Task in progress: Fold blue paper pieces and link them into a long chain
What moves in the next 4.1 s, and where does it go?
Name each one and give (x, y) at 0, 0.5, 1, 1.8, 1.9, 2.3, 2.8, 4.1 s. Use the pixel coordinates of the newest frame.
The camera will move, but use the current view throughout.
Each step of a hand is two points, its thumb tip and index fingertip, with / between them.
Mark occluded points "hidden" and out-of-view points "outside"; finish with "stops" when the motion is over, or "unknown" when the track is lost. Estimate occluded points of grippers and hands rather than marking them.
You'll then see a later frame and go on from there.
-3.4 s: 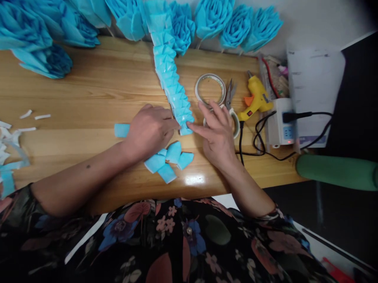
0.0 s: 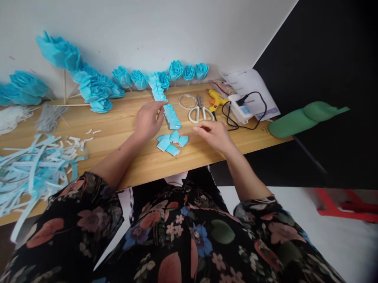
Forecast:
folded blue paper petal: (183, 141) (185, 141) (178, 114) (170, 111) (169, 110) (167, 106) (167, 107) (168, 115)
left hand: (160, 112)/(167, 103) (179, 131)/(186, 125) (174, 101)/(178, 122) (169, 115)/(166, 119) (168, 116)/(165, 119) (164, 111)/(161, 115) (163, 111)/(161, 114) (164, 117)/(167, 119)
right hand: (192, 128)/(193, 134) (188, 139)/(189, 138) (187, 113)/(184, 118) (167, 107)/(171, 108) (169, 106)/(171, 107) (170, 104)/(172, 113) (170, 107)/(174, 112) (169, 115)/(172, 119)

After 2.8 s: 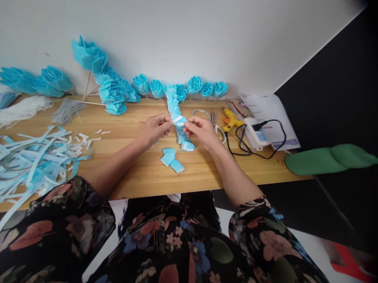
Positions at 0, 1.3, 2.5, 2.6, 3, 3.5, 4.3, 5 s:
right hand: (182, 122)/(185, 127) (180, 129)/(181, 133) (178, 127)/(182, 132) (176, 130)/(182, 133) (179, 128)/(182, 132) (182, 125)/(183, 129) (180, 129)/(181, 133) (181, 130)/(181, 133)

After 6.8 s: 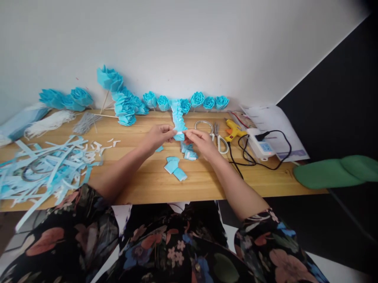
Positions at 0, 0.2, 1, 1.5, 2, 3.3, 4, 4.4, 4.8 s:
left hand: (181, 131)/(175, 136) (181, 134)/(174, 139) (176, 137)/(176, 138) (177, 138)/(177, 138) (176, 139)/(177, 141) (180, 136)/(175, 139) (178, 137)/(175, 138) stops

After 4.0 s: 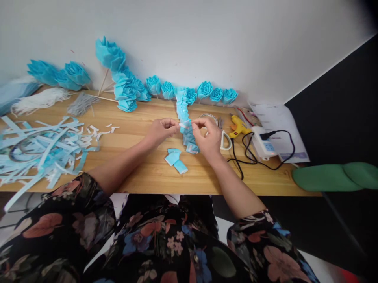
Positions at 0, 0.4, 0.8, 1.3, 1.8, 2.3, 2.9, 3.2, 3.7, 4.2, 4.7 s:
right hand: (193, 125)/(190, 125) (184, 128)/(182, 129) (185, 129)/(183, 132) (185, 129)/(182, 132) (185, 129)/(183, 132) (185, 129)/(182, 132) (185, 129)/(182, 132) (185, 130)/(183, 134) (185, 129)/(183, 133) (187, 129)/(184, 132) (191, 125)/(188, 130)

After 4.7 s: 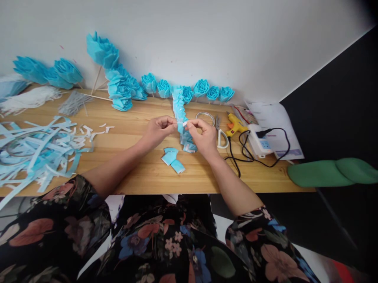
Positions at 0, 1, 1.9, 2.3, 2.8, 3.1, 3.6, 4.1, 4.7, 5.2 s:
folded blue paper petal: (181, 127) hidden (206, 113) (211, 142) (197, 158) (194, 159) (188, 151) (185, 153) (186, 147) (185, 146)
folded blue paper petal: (190, 148) (190, 148) (190, 148) (190, 148) (190, 148) (190, 148) (188, 143) (186, 144) (163, 128) hidden
right hand: (188, 124)/(185, 128) (156, 105)/(144, 97) (207, 120)/(208, 122) (214, 147)/(216, 146) (203, 160)/(202, 160) (201, 159)/(199, 160) (196, 152)/(193, 153) (194, 154)/(192, 156) (194, 148)/(191, 149) (192, 147)/(190, 148)

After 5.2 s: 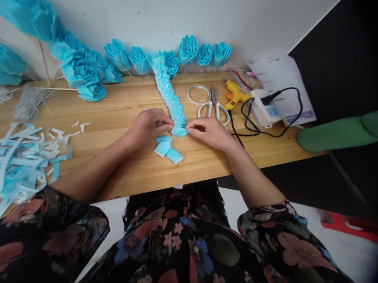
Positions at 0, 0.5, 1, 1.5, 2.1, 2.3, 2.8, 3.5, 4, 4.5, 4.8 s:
left hand: (173, 126)/(173, 129) (173, 126)/(171, 128) (170, 126)/(169, 128) (169, 127)/(168, 130) (170, 125)/(176, 126) (170, 126)/(176, 130) (170, 128)/(170, 133) (167, 124)/(173, 130) (166, 125)/(173, 130) (140, 101)/(145, 100) (149, 115)/(146, 114)
right hand: (187, 130)/(186, 133) (190, 130)/(189, 132) (189, 129)/(189, 132) (193, 124)/(184, 123) (190, 128)/(180, 132) (190, 128)/(180, 132) (195, 125)/(184, 127) (190, 126)/(183, 130) (194, 124)/(184, 129) (195, 117)/(189, 113) (183, 111)/(176, 111)

